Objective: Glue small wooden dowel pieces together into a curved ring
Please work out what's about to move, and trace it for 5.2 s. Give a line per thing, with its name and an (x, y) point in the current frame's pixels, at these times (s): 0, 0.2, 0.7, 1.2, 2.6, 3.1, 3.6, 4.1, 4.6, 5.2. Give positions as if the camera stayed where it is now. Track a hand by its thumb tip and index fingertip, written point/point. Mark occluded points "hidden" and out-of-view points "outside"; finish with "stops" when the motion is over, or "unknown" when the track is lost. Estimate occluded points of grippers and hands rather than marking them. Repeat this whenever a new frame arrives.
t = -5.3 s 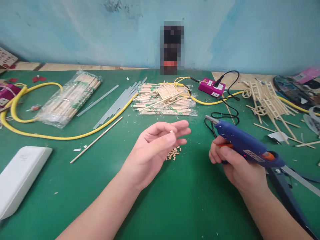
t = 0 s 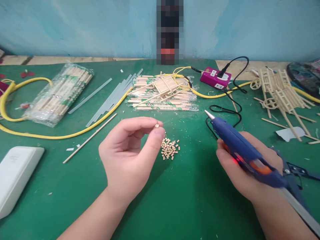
blue hot glue gun: hidden (217, 140) (207, 138) stops
short curved wooden dowel strip: (157, 126) (157, 121) (161, 125) (170, 132) (193, 157) stops
left hand: (162, 129)/(160, 127) (163, 126)/(159, 120) (167, 128)/(165, 124) (174, 135)/(169, 130) (188, 161)/(197, 161) (188, 161)/(197, 162) (188, 161)/(197, 162) (187, 161)/(197, 162) (186, 159)/(196, 156) (186, 158)/(196, 158)

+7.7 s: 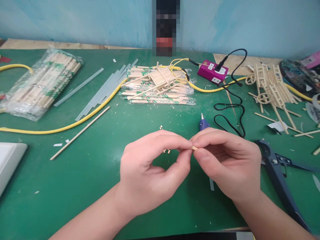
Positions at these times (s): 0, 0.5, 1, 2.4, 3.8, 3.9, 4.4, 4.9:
left hand: (185, 151)/(199, 153) (185, 150)/(199, 153) (185, 152)/(199, 152) (185, 153)/(198, 145) (186, 153)/(199, 154) (186, 153)/(199, 153) (187, 153)/(194, 153) (186, 155)/(191, 155)

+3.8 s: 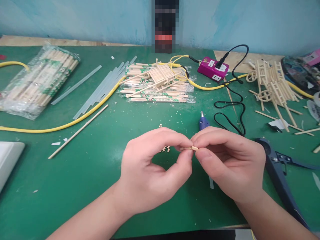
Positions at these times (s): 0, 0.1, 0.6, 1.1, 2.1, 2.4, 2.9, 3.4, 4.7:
left hand: (186, 151)/(199, 152) (186, 152)/(199, 152) (186, 152)/(194, 152) (186, 153)/(190, 153) (188, 155)/(195, 150) (190, 155)/(195, 150) (187, 153)/(192, 154) (186, 156)/(191, 155) (190, 153)/(197, 144)

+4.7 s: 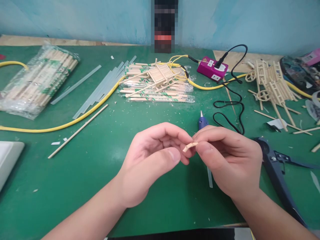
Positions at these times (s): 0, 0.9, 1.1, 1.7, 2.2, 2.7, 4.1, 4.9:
short curved wooden dowel strip: (189, 146) (198, 130) (196, 135) (194, 137) (192, 138) (189, 145) (187, 147) (187, 149)
small wooden dowel piece: (195, 143) (204, 130) (202, 134) (200, 136) (199, 138) (196, 144) (193, 148) (192, 149)
left hand: (189, 151)/(195, 143) (138, 106)/(156, 105) (170, 126)/(167, 109) (154, 120)/(141, 91) (166, 127)/(164, 107) (191, 152)/(198, 142) (187, 152)/(195, 152) (186, 153)/(192, 152)
right hand: (195, 142)/(193, 152) (205, 129)/(203, 133) (203, 134)/(202, 139) (284, 99)/(283, 104) (199, 137)/(198, 142) (195, 145)/(196, 148) (194, 148)/(193, 153) (193, 150)/(193, 153)

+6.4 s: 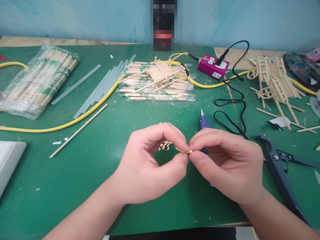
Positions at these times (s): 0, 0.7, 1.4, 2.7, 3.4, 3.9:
short curved wooden dowel strip: (186, 151) (190, 147) (191, 147) (192, 142) (221, 123) (225, 114)
small wooden dowel piece: (190, 151) (196, 147) (195, 146) (196, 140) hidden hidden
left hand: (188, 158)/(189, 157) (195, 149)/(196, 150) (189, 152)/(196, 148) (190, 146)/(201, 145) (172, 131)/(175, 136) (172, 122)/(180, 137)
right hand: (191, 153)/(191, 156) (202, 141)/(198, 149) (196, 146)/(197, 151) (198, 140)/(193, 146) (216, 122)/(216, 141) (221, 113)/(226, 132)

